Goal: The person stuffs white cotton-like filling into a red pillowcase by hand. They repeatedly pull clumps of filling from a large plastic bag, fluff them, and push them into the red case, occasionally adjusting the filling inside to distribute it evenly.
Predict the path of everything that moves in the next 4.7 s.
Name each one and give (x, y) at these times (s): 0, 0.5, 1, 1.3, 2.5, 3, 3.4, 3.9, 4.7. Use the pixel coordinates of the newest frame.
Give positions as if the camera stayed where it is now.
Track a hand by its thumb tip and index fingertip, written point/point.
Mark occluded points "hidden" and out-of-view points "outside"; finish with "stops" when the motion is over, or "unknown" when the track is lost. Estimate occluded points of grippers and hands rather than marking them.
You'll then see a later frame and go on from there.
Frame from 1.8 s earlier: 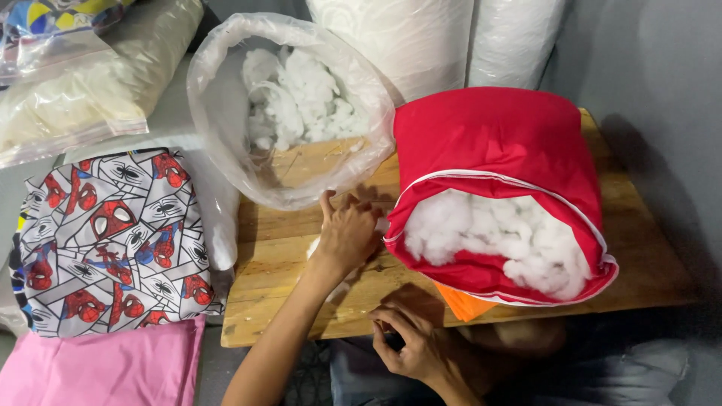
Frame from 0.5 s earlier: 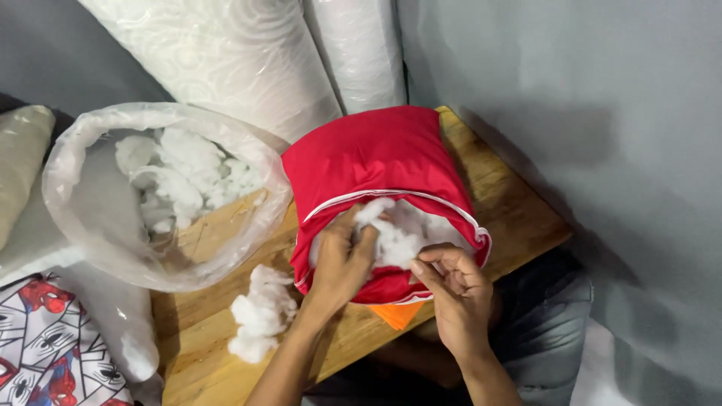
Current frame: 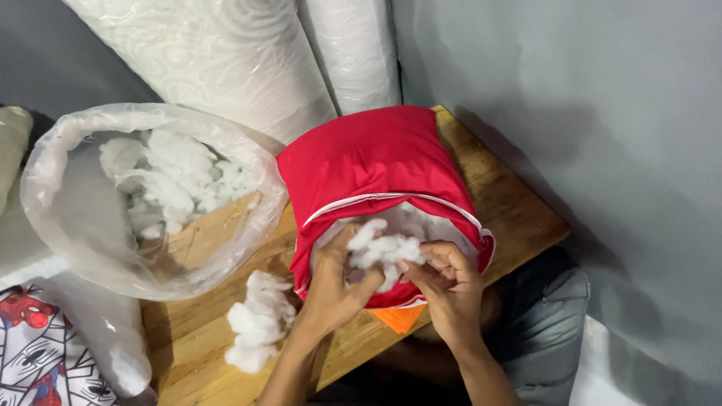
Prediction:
clump of white filling: (382, 250) (326, 238) (358, 245) (375, 257) (385, 272) (377, 262) (299, 272) (367, 249) (372, 259)
left hand: (383, 265)/(387, 228) (347, 228)/(346, 247) (385, 251)/(375, 230) (388, 251)/(381, 249) (382, 242)/(387, 239) (371, 251)/(360, 237) (270, 263)/(297, 253) (368, 260)/(358, 237) (382, 267)/(378, 250)
right hand: (402, 270)/(417, 254) (418, 267)/(429, 261) (419, 261)/(417, 245) (401, 275)/(404, 261) (413, 260)/(396, 231) (367, 295)/(368, 263) (399, 264)/(400, 261) (408, 264)/(411, 244) (401, 263)/(412, 248)

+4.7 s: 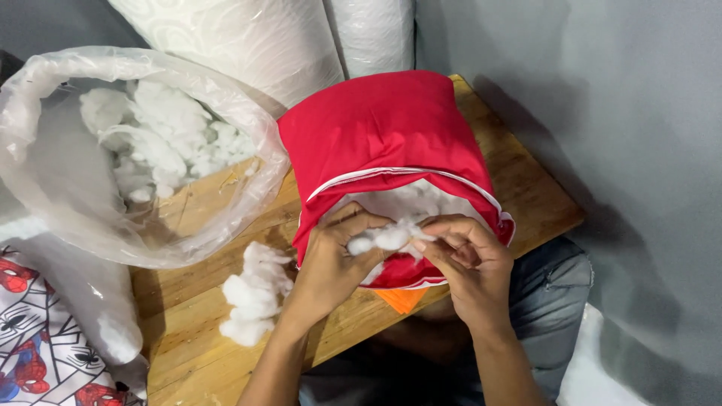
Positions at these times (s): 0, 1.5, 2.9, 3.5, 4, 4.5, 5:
clump of white filling: (386, 238) (358, 230) (400, 249) (369, 238) (370, 241) (377, 242) (336, 266)
left hand: (397, 247)/(394, 228) (379, 219)/(378, 233) (416, 262)/(406, 254) (376, 251)/(381, 230) (392, 245)/(386, 235) (392, 241)/(395, 228) (368, 270)/(367, 256)
right hand: (417, 244)/(429, 228) (403, 251)/(411, 243) (437, 231)/(440, 222) (422, 236)/(429, 227) (406, 254)/(411, 234) (389, 258)/(401, 225) (449, 217)/(448, 214)

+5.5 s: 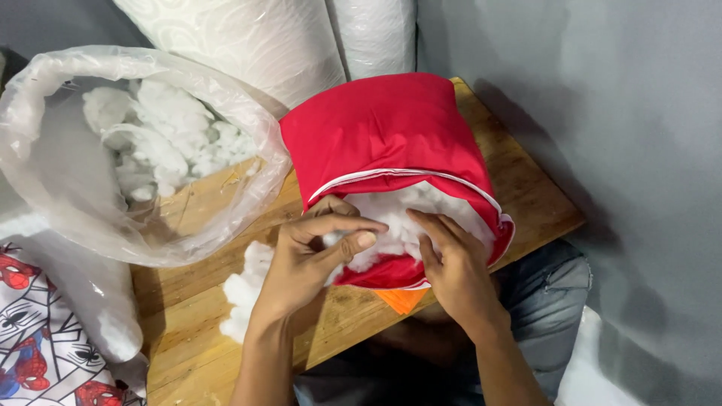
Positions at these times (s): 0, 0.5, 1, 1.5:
clump of white filling: (344, 248) (377, 241) (365, 241) (352, 241)
left hand: (375, 241)/(380, 224) (405, 247)/(405, 222) (387, 234)/(390, 225) (343, 257)/(383, 196)
right hand: (424, 231)/(408, 214) (411, 267)/(416, 233) (431, 238)/(437, 231) (456, 226)/(443, 215)

